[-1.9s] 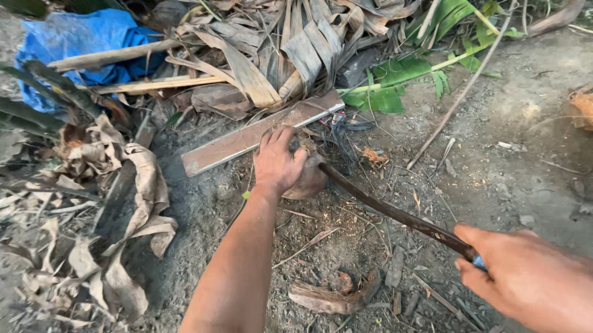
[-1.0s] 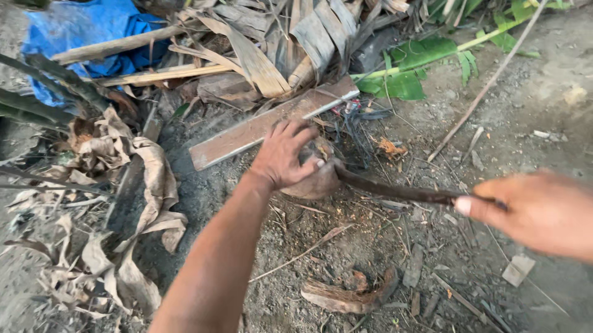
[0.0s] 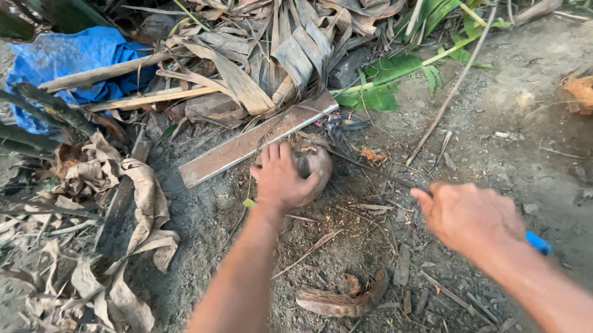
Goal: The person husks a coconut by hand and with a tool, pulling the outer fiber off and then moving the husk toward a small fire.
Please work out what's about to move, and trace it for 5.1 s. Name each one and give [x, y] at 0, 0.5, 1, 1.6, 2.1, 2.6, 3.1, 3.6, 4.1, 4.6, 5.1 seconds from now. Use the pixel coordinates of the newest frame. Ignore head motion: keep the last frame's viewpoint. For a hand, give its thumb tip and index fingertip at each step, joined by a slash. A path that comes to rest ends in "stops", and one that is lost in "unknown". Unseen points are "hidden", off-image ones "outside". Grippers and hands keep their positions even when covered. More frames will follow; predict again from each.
brown coconut: [306, 168] [305, 166] [310, 173] [310, 188] [297, 185] [292, 183] [298, 181] [298, 182] [295, 174] [304, 169] [309, 165]
machete with blue handle: [412, 187] [393, 166] [409, 179] [418, 188] [424, 224] [421, 229] [426, 229] [396, 209] [414, 176] [391, 158] [373, 175]
left hand: [315, 167]/[284, 147] [324, 184]/[285, 158] [335, 189]/[286, 154] [304, 189]/[287, 159] [278, 154]/[271, 147] [269, 154]/[266, 144] [287, 149]/[279, 140] [294, 151]/[284, 141] [283, 148]/[274, 147] [300, 163]/[273, 151] [324, 153]/[285, 162]
right hand: [416, 190]/[436, 201] [396, 173]/[419, 186] [409, 182]/[440, 189] [425, 188]/[459, 190] [449, 250]/[450, 216] [446, 253]/[450, 233] [460, 261]/[473, 248] [418, 234]/[431, 219] [465, 195]/[456, 177] [408, 173]/[420, 164] [376, 187]/[387, 177]

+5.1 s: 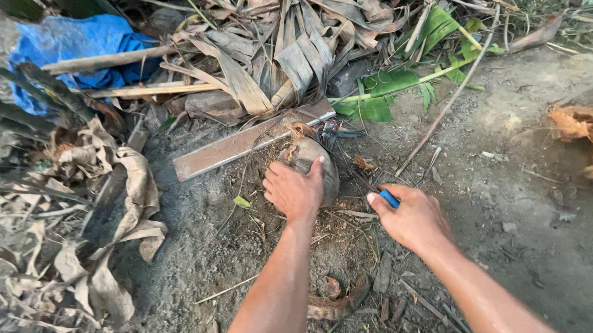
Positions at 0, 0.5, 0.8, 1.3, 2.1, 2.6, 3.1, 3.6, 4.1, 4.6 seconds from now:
brown coconut: [307, 170] [295, 178] [292, 181] [287, 181] [288, 177] [292, 181] [295, 185] [272, 175] [274, 171] [288, 169]
machete with blue handle: [369, 185] [402, 216] [412, 234] [403, 218] [361, 197] [383, 222] [401, 219] stops
curved strip of coconut husk: hidden hidden hidden hidden hidden hidden hidden [291, 166] [298, 161] [320, 171]
left hand: [322, 160]/[283, 166] [288, 147]/[268, 130] [288, 150]/[271, 144] [280, 151]/[267, 150] [283, 152]/[265, 154] [284, 165]/[267, 163] [292, 166]/[281, 163] [273, 151]/[273, 144] [281, 138]/[281, 133] [309, 141]/[311, 137]
right hand: [371, 198]/[382, 189] [440, 249]/[436, 224] [451, 268]/[444, 246] [445, 242]/[442, 231] [364, 209]/[370, 194] [383, 230]/[383, 206] [354, 222]/[362, 183] [285, 193]/[287, 167] [286, 184]/[288, 160] [300, 190]/[305, 165]

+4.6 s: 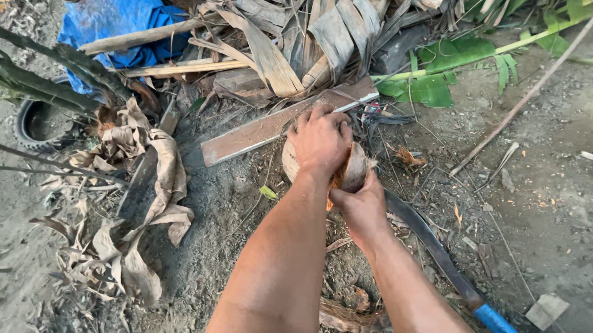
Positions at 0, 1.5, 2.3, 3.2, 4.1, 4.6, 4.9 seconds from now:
brown coconut: [317, 162] [325, 161] [332, 170] [331, 158] [295, 200] [303, 203] [304, 207]
curved strip of coconut husk: [354, 168] [362, 179] [372, 185] [359, 199] [328, 226] [329, 233] [330, 238]
left hand: [344, 128]/[347, 123] [362, 133]/[363, 121] [373, 151]/[365, 116] [382, 142]/[383, 123] [336, 203]/[321, 168] [338, 195]/[320, 169] [337, 193]/[319, 171]
right hand: [328, 191]/[337, 160] [344, 191]/[350, 171] [390, 179]/[394, 144] [367, 208]/[372, 196] [332, 256]/[342, 224] [316, 261]/[338, 261] [319, 260]/[342, 257]

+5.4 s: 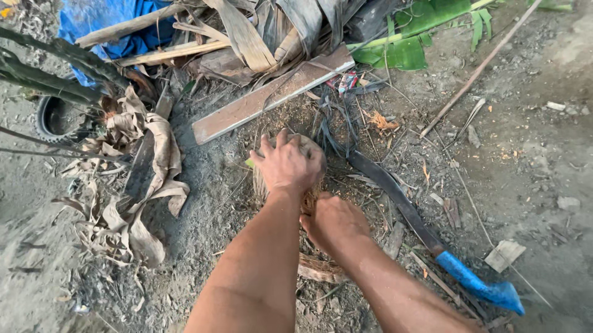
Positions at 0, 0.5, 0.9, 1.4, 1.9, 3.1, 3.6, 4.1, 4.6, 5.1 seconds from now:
brown coconut: [288, 173] [274, 179] [290, 186] [300, 180] [288, 145] [270, 112] [265, 112] [267, 114] [271, 109] [280, 96]
machete with blue handle: [420, 228] [420, 228] [420, 228] [436, 237] [406, 227] [390, 184] [395, 179] [405, 174] [414, 112] [373, 121]
curved strip of coconut husk: [313, 202] [313, 195] [334, 134] [361, 130] [347, 152] [292, 56] [280, 64] [301, 73] [284, 52] [281, 27]
left hand: [312, 154]/[295, 138] [321, 161]/[282, 125] [270, 141]/[256, 141] [296, 132]/[272, 133] [286, 110]/[272, 114] [262, 71]/[243, 60] [255, 79]/[235, 66] [269, 86]/[247, 72] [267, 90]/[249, 88] [283, 68]/[269, 82]
right hand: [302, 219]/[317, 216] [320, 213]/[322, 193] [359, 172]/[340, 144] [471, 272]/[474, 246] [401, 249]/[421, 241] [413, 213]/[429, 200] [420, 198]/[436, 201] [434, 192]/[452, 203] [438, 126]/[468, 132] [386, 141]/[405, 168]

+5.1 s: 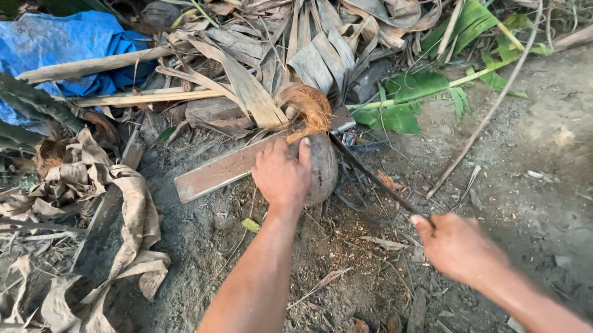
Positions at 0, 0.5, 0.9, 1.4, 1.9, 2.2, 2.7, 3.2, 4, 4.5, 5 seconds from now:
brown coconut: [302, 167] [305, 173] [302, 179] [306, 180] [317, 186] [302, 190] [311, 193] [304, 183] [330, 215] [326, 208] [324, 207]
machete with blue handle: [398, 199] [430, 214] [449, 199] [440, 200] [389, 221] [411, 271] [429, 273] [448, 275] stops
curved strip of coconut husk: [309, 104] [325, 114] [323, 123] [331, 128] [360, 125] [348, 150] [355, 150] [350, 166] [398, 247] outside [530, 283]
left hand: [308, 141]/[289, 152] [302, 140]/[286, 140] [298, 147]/[283, 149] [312, 160]/[295, 159] [331, 163]/[311, 168] [304, 165]/[290, 162] [314, 170]/[272, 154] [315, 173]/[270, 152] [381, 214]/[348, 172] [376, 189]/[337, 167] [364, 213]/[344, 173]
right hand: [415, 220]/[431, 246] [456, 239]/[475, 265] [474, 215]/[497, 230] [464, 216]/[487, 227] [399, 231]/[402, 263] [436, 294]/[450, 317] [401, 229]/[380, 202] [357, 189]/[356, 186] [366, 281]/[376, 255] outside/[410, 332] [535, 314]/[516, 251]

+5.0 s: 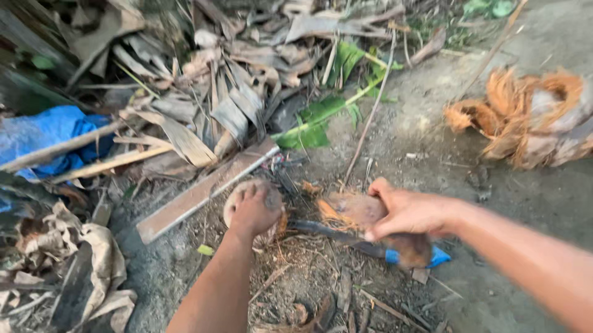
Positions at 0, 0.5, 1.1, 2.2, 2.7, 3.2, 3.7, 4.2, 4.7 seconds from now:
brown coconut: [254, 211] [253, 206] hidden [261, 226] [261, 226] hidden hidden hidden hidden
curved strip of coconut husk: [375, 220] [575, 66] outside outside stops
left hand: [281, 207]/[263, 180] [300, 196]/[291, 176] [420, 140]/[418, 113] [305, 169]/[302, 144] [298, 175]/[294, 152] [346, 141]/[348, 122] [429, 121]/[427, 104] [500, 84]/[491, 73] outside/[587, 20]
right hand: [369, 236]/[369, 202] [563, 71]/outside outside [393, 129]/[380, 102] [383, 146]/[376, 124] [487, 105]/[483, 87] [529, 114]/[530, 82] outside/[589, 104] outside

